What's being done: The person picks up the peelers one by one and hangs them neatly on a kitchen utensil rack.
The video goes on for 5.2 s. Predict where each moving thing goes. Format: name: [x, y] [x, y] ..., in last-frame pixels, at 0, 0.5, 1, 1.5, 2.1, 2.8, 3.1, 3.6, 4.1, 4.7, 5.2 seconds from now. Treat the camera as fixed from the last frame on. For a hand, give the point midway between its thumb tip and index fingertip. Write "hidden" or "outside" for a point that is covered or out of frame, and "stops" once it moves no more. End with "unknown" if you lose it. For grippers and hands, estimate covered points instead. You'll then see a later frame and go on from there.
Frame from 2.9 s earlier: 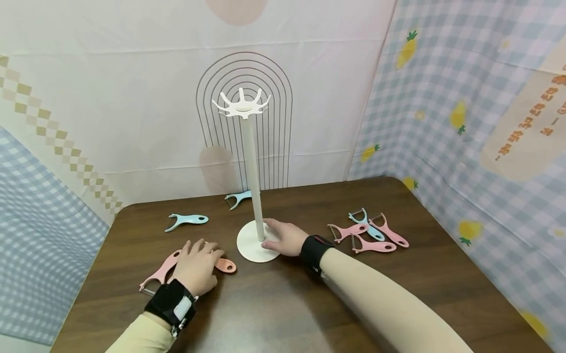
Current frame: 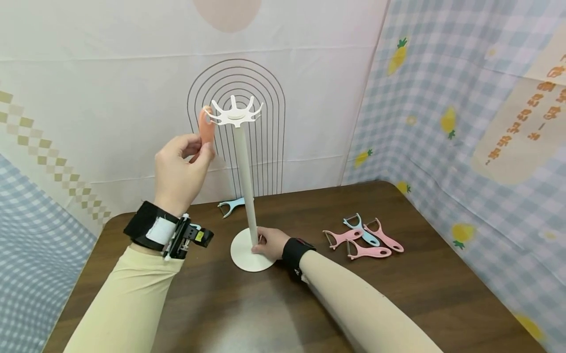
orange peeler: [207, 136] [210, 116] [225, 105] [235, 124] [236, 129] stops
pink peeler: [153, 282] [153, 282] [153, 282] [153, 282] [153, 282] [153, 282] [157, 277] [157, 277] [157, 276] [170, 232] [173, 172]
left hand: [209, 144] [213, 128] [225, 121] [235, 127] [226, 156] [169, 259] [162, 275] [156, 282] [156, 280] [173, 237] [177, 177]

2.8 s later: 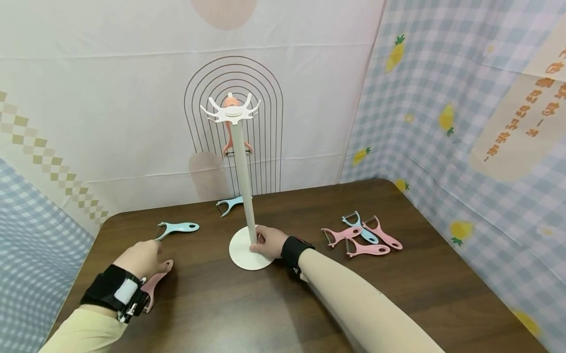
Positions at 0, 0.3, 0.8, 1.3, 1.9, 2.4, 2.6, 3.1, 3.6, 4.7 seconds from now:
pink peeler: [155, 279] [155, 278] [155, 278] [156, 277] [168, 233] [170, 172] [177, 148] [194, 122] [201, 119] [215, 133]
left hand: [168, 260] [161, 276] [155, 283] [155, 281] [171, 238] [174, 177] [182, 157] [197, 132] [205, 127] [216, 145]

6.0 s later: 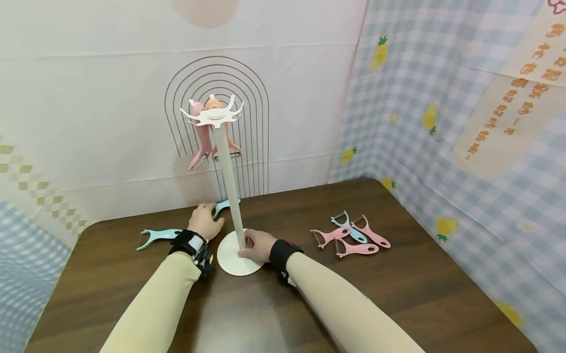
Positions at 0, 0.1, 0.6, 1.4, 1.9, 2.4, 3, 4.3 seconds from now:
light blue peeler: [221, 206] [221, 206] [220, 215] [210, 239] [207, 241] [197, 214] [167, 163] [183, 137]
left hand: [221, 209] [222, 209] [220, 216] [211, 241] [208, 243] [195, 218] [169, 173] [184, 151]

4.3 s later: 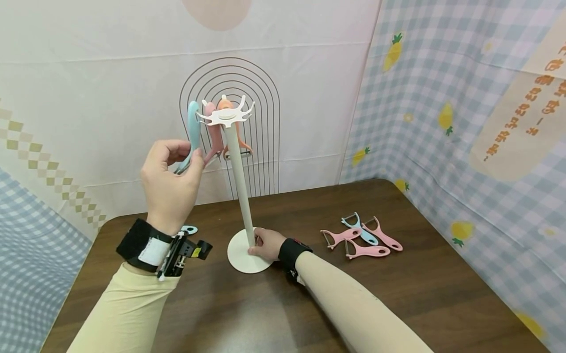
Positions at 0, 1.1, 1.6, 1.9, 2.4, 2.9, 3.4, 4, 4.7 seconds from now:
light blue peeler: [195, 136] [208, 143] stops
light blue peeler: [187, 229] [187, 229] [187, 229] [179, 231] [180, 231] [182, 231] [179, 235] [173, 243] [167, 240]
left hand: [195, 150] [200, 171] [190, 208] [185, 225] [183, 233] [182, 234] [180, 236] [175, 241] [168, 238]

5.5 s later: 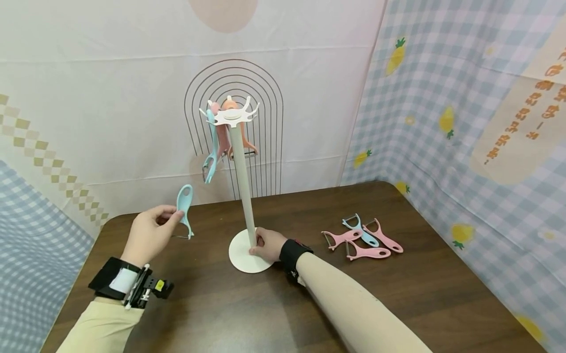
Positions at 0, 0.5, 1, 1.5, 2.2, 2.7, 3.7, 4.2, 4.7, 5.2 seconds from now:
light blue peeler: [182, 209] [189, 193] [197, 182] [206, 164] [209, 151] [209, 151] [214, 155] [222, 152] stops
left hand: [184, 212] [191, 198] [198, 186] [207, 169] [212, 158] [212, 159] [206, 170] [202, 190] [251, 237] [257, 242]
right hand: [255, 246] [255, 247] [255, 247] [255, 247] [256, 247] [256, 247] [256, 247] [269, 237] [323, 230] [361, 240]

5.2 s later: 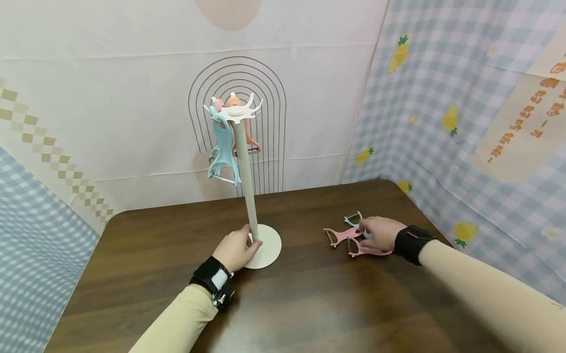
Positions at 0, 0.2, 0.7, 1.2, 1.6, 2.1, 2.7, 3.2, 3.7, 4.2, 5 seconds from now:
pink peeler: [368, 250] [368, 250] [369, 250] [359, 248] [357, 242] [344, 206] [307, 151] [268, 123] [262, 116] [263, 120] [261, 128]
right hand: [363, 238] [372, 244] [384, 253] [380, 254] [372, 234] [356, 193] [320, 136] [277, 105] [267, 98] [263, 104] [272, 111]

